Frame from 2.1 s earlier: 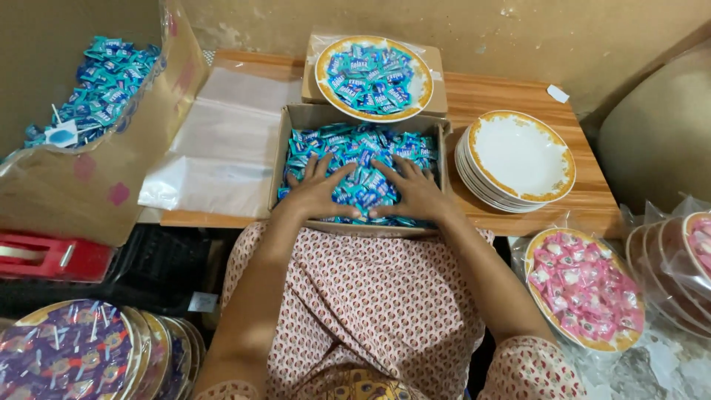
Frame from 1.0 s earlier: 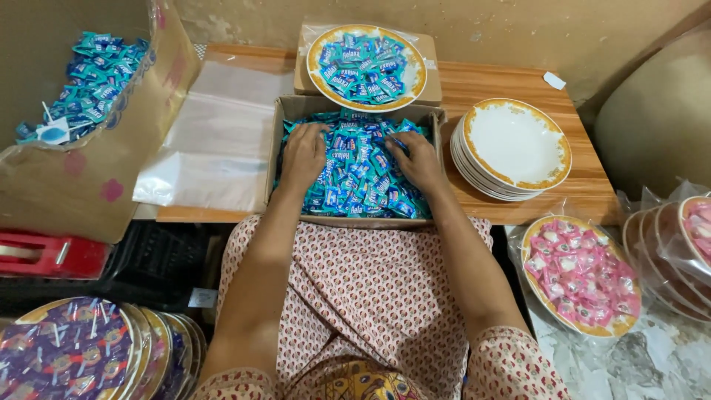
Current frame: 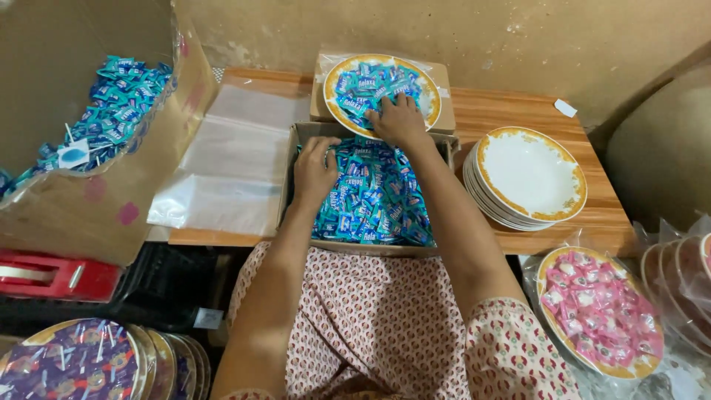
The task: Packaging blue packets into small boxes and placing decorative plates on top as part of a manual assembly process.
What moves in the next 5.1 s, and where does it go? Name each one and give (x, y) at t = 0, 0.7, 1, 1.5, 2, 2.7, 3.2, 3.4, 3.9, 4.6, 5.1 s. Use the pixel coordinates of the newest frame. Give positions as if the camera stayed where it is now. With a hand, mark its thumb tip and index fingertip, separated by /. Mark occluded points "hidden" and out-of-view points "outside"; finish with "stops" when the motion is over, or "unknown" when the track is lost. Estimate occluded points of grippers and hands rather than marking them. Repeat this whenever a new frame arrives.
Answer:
blue candy packet: hidden hidden hidden (333, 157) (340, 121) hidden hidden hidden hidden hidden hidden
blue candy packet: hidden hidden hidden (420, 166) (427, 135) hidden hidden hidden hidden hidden hidden
blue candy packet: hidden hidden hidden hidden hidden hidden (331, 158) (335, 162) (341, 125) hidden hidden
blue candy packet: hidden hidden hidden hidden hidden hidden (412, 164) (411, 165) (409, 142) hidden hidden
left hand: (331, 152)/(341, 143) (338, 162)/(341, 153) (347, 174)/(347, 162) (328, 156)/(336, 153) (344, 124)/(345, 108) (340, 176)/(345, 163) (327, 161)/(335, 151) (332, 161)/(338, 159) (344, 123)/(346, 112) (340, 163)/(342, 151) (349, 187)/(350, 169)
right hand: (367, 109)/(384, 101) (400, 121)/(391, 110) (394, 184)/(394, 167) (415, 166)/(414, 156) (435, 137)/(429, 125) (399, 182)/(393, 171) (414, 169)/(409, 154) (416, 170)/(408, 151) (409, 135)/(404, 128) (368, 108)/(365, 96) (395, 186)/(397, 170)

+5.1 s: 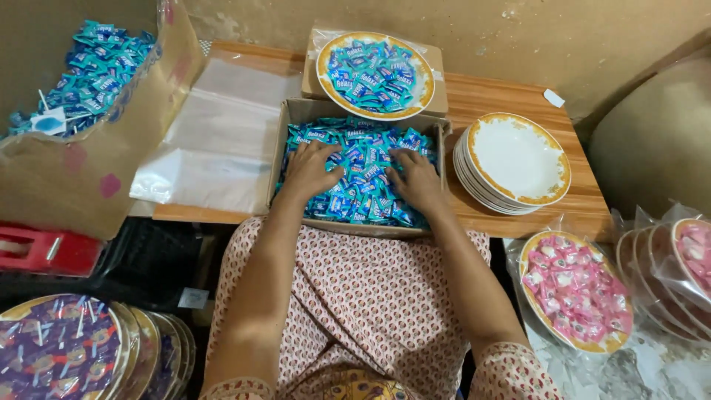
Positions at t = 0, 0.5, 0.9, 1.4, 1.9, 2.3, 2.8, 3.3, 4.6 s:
blue candy packet: hidden (327, 146) (357, 90) hidden hidden hidden hidden hidden hidden
blue candy packet: hidden (403, 154) (407, 97) hidden hidden hidden hidden hidden hidden
left hand: (341, 169)/(342, 151) (327, 149)/(332, 141) (359, 93)/(363, 82) (341, 160)/(333, 145) (322, 153)/(330, 142) (319, 147)/(333, 134) (338, 117)/(346, 105) (326, 163)/(336, 157) (335, 139)/(343, 132)
right hand: (387, 169)/(388, 153) (395, 158)/(403, 145) (408, 93)/(411, 113) (387, 163)/(390, 150) (403, 151)/(400, 144) (406, 148)/(405, 132) (407, 118)/(402, 115) (394, 159)/(390, 147) (358, 89)/(376, 77)

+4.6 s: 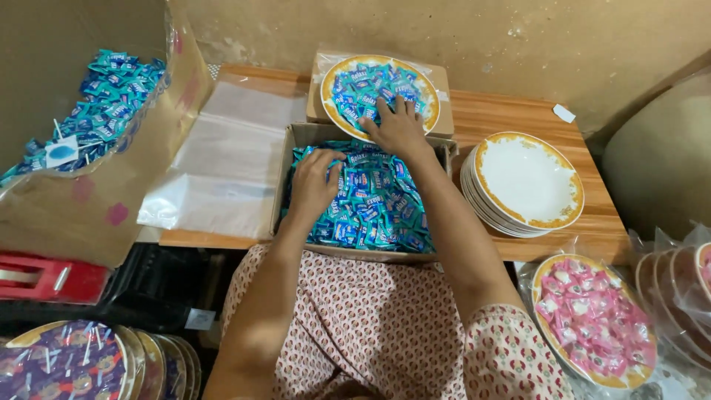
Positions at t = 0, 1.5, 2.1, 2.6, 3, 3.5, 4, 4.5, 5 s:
blue candy packet: hidden hidden hidden hidden hidden (422, 171) (422, 153) hidden hidden
left hand: (337, 165)/(346, 159) (326, 188)/(336, 183) (319, 159)/(328, 155) (340, 131)/(349, 120) (337, 190)/(339, 179) (333, 191)/(334, 179) (333, 149)/(344, 139) (330, 162)/(331, 150) (334, 180)/(339, 174)
right hand: (361, 116)/(379, 102) (396, 181)/(399, 169) (415, 170)/(410, 160) (433, 127)/(423, 122) (395, 186)/(389, 177) (415, 172)/(411, 165) (425, 154)/(421, 142) (420, 161)/(414, 158) (409, 177)/(400, 167)

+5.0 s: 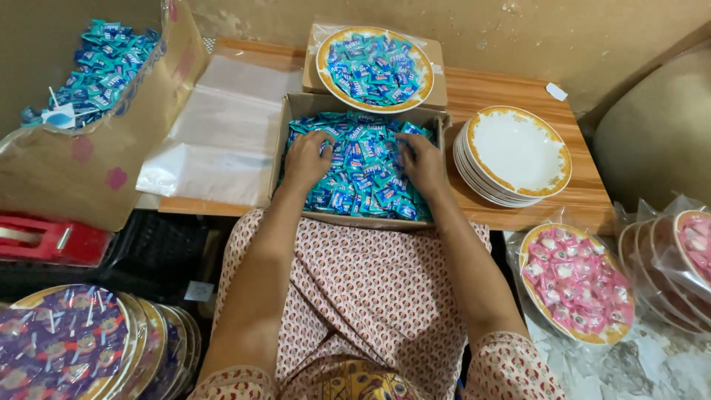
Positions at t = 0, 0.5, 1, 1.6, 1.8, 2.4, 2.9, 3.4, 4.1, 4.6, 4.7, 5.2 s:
left hand: (328, 150)/(333, 144) (324, 135)/(333, 134) (346, 73)/(355, 61) (325, 147)/(324, 134) (321, 148)/(329, 138) (320, 136)/(331, 135) (354, 69)/(371, 52) (328, 148)/(333, 136) (331, 115)/(344, 107) (340, 119)/(348, 107) (333, 127)/(343, 117) (330, 138)/(336, 129)
right hand: (401, 147)/(393, 136) (415, 132)/(411, 119) (411, 75)/(417, 65) (391, 154)/(388, 142) (401, 150)/(391, 145) (412, 138)/(402, 132) (409, 64)/(403, 47) (391, 149)/(387, 137) (414, 119)/(411, 101) (356, 86)/(363, 69) (358, 78)/(364, 63) (358, 77)/(363, 60)

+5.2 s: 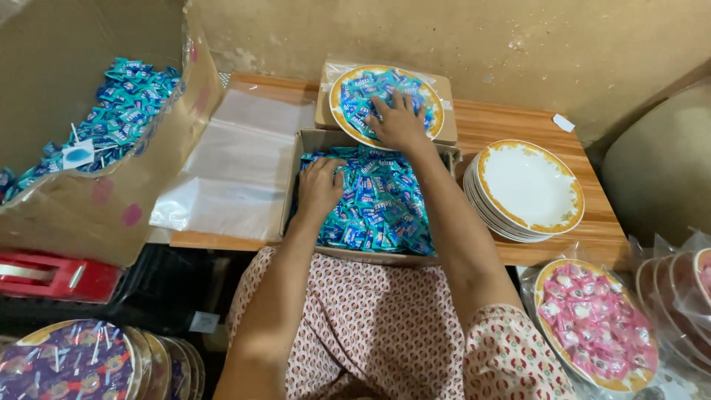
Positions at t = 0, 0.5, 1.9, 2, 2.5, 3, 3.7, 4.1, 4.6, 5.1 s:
blue candy packet: hidden hidden hidden hidden (332, 170) (361, 116) hidden hidden hidden hidden
blue candy packet: hidden hidden hidden hidden (412, 176) (414, 121) hidden hidden hidden hidden
left hand: (340, 174)/(345, 164) (350, 186)/(346, 178) (337, 179)/(336, 163) (338, 183)/(340, 171) (333, 175)/(337, 168) (354, 123)/(364, 105) (337, 185)/(344, 182) (338, 162)/(345, 157) (355, 125)/(364, 114) (339, 174)/(346, 166)
right hand: (368, 116)/(373, 99) (400, 187)/(401, 163) (399, 188)/(398, 175) (400, 189)/(395, 176) (409, 178)/(404, 169) (421, 126)/(407, 112) (406, 178)/(406, 164) (412, 166)/(410, 158) (390, 118)/(381, 108) (365, 118)/(373, 109)

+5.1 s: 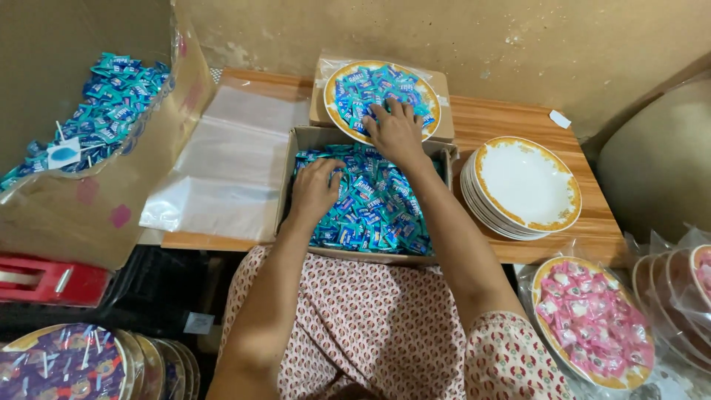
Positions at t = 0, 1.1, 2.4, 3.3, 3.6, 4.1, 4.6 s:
blue candy packet: hidden hidden (328, 171) (348, 108) hidden hidden hidden
blue candy packet: hidden hidden (419, 171) (420, 104) hidden hidden hidden
left hand: (338, 174)/(345, 166) (338, 181)/(338, 169) (330, 168)/(334, 166) (350, 115)/(354, 99) (329, 168)/(333, 159) (328, 173)/(332, 164) (336, 187)/(338, 176)
right hand: (364, 116)/(372, 107) (390, 191)/(390, 179) (416, 170)/(413, 162) (424, 104)/(423, 98) (382, 120)/(391, 116) (395, 108)/(394, 100) (400, 187)/(393, 179)

